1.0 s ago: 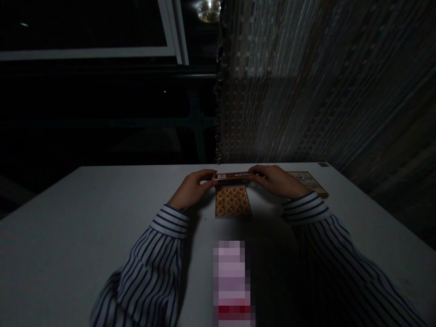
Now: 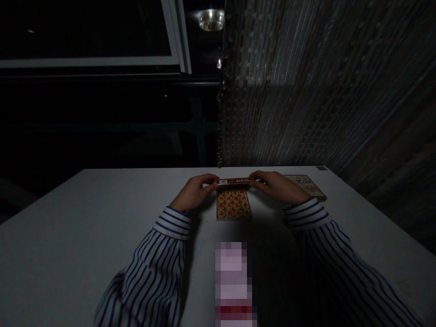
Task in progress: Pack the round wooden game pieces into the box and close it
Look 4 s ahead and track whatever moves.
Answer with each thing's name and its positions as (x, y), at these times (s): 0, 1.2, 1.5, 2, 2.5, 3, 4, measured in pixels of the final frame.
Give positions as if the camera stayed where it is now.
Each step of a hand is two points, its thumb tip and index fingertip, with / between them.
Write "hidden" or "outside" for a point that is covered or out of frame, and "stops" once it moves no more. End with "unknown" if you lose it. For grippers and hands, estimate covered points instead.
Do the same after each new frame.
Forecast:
left hand: (218, 185)/(222, 181) (219, 189)/(223, 185) (219, 191)/(222, 187) (219, 193)/(222, 189) (218, 196)/(221, 191) (218, 200)/(220, 192) (218, 203)/(221, 192)
right hand: (251, 183)/(249, 180) (253, 190)/(249, 184) (253, 191)/(248, 185) (254, 193)/(248, 186) (254, 196)/(249, 189) (254, 198)/(249, 190) (255, 201)/(249, 195)

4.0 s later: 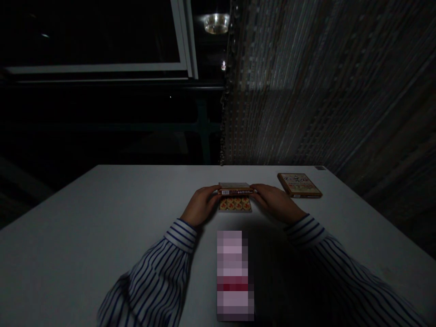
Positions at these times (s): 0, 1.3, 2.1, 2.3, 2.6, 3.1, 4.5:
left hand: (221, 196)/(223, 187) (220, 202)/(223, 193) (220, 205)/(223, 197) (220, 206)/(223, 197) (220, 207)/(223, 199) (220, 208)/(223, 200) (220, 209)/(223, 204)
right hand: (253, 195)/(249, 189) (253, 204)/(250, 194) (254, 206)/(250, 199) (254, 206)/(250, 199) (254, 206)/(251, 199) (253, 208)/(250, 200) (254, 210)/(249, 203)

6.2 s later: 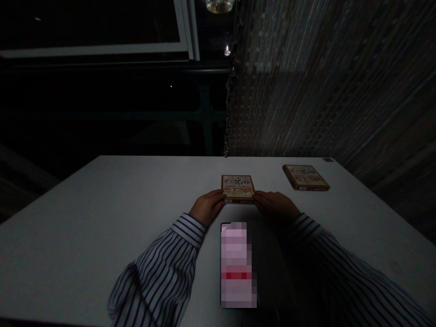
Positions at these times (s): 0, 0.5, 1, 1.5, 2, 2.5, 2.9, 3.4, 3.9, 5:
left hand: (224, 202)/(227, 196) (225, 202)/(228, 195) (225, 204)/(228, 196) (226, 204)/(228, 198) (226, 204)/(228, 199) (227, 204)/(228, 199) (227, 204)/(229, 200) (227, 204)/(229, 201) (232, 195)/(232, 187) (235, 191)/(232, 180)
right hand: (258, 203)/(253, 197) (259, 203)/(253, 197) (259, 204)/(253, 198) (259, 205)/(253, 199) (258, 205)/(253, 200) (258, 205)/(253, 200) (257, 205)/(251, 198) (257, 204)/(250, 197) (256, 204)/(250, 197) (242, 188)/(236, 178)

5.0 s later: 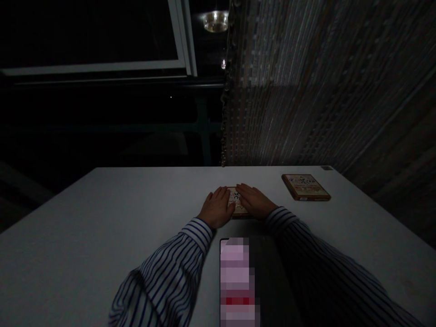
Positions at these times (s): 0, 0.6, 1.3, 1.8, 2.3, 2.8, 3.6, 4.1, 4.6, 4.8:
left hand: (234, 203)/(231, 191) (230, 197)/(230, 187) (231, 198)/(229, 188) (236, 202)/(232, 191) (230, 209)/(230, 198) (229, 207)/(229, 201) (223, 200)/(224, 194) (222, 200)/(222, 194) unknown
right hand: (241, 199)/(235, 188) (241, 200)/(237, 188) (241, 196)/(239, 185) (242, 206)/(242, 192) (238, 210)/(239, 193) (245, 212)/(245, 195) (251, 199)/(249, 195) stops

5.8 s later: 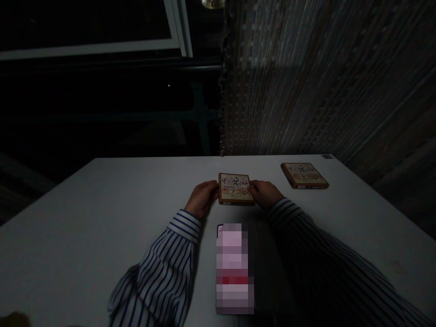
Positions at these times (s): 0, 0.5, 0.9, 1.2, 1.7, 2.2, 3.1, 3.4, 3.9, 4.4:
left hand: (219, 185)/(219, 182) (223, 183)/(218, 179) (225, 184)/(219, 179) (226, 185)/(224, 181) (227, 186)/(222, 181) (225, 186)/(222, 180) (223, 186)/(226, 182) (222, 184)/(225, 182) (221, 180)/(225, 181) (227, 181)/(230, 183)
right hand: (249, 187)/(248, 185) (249, 187)/(248, 186) (250, 187)/(248, 187) (250, 187)/(249, 187) (250, 187)/(248, 185) (249, 187)/(248, 184) (249, 181)/(247, 181) (249, 181)/(247, 180) (252, 180)/(248, 177) (261, 180)/(258, 178)

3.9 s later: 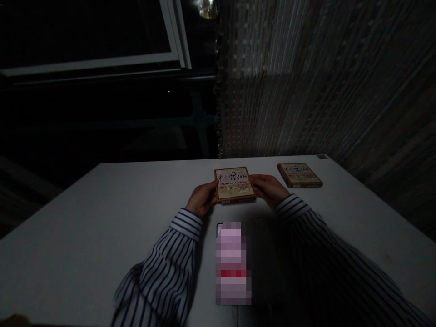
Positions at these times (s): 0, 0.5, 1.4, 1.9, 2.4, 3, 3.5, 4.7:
small square cardboard game box with printed lid: (234, 184) (241, 186) (263, 189) (276, 192) (286, 192) (293, 195) (300, 199) (314, 205)
left hand: (220, 181)/(223, 182) (225, 182)/(228, 184) (245, 186)/(249, 185) (258, 186)/(258, 185) (267, 186)/(267, 187) (273, 188)/(274, 191) (281, 191)/(284, 194) (293, 199)/(297, 202)
right hand: (249, 180)/(246, 178) (257, 181)/(255, 179) (283, 187)/(280, 183) (296, 190)/(292, 185) (307, 190)/(303, 185) (315, 192)/(311, 187) (322, 195)/(315, 190) (333, 201)/(325, 197)

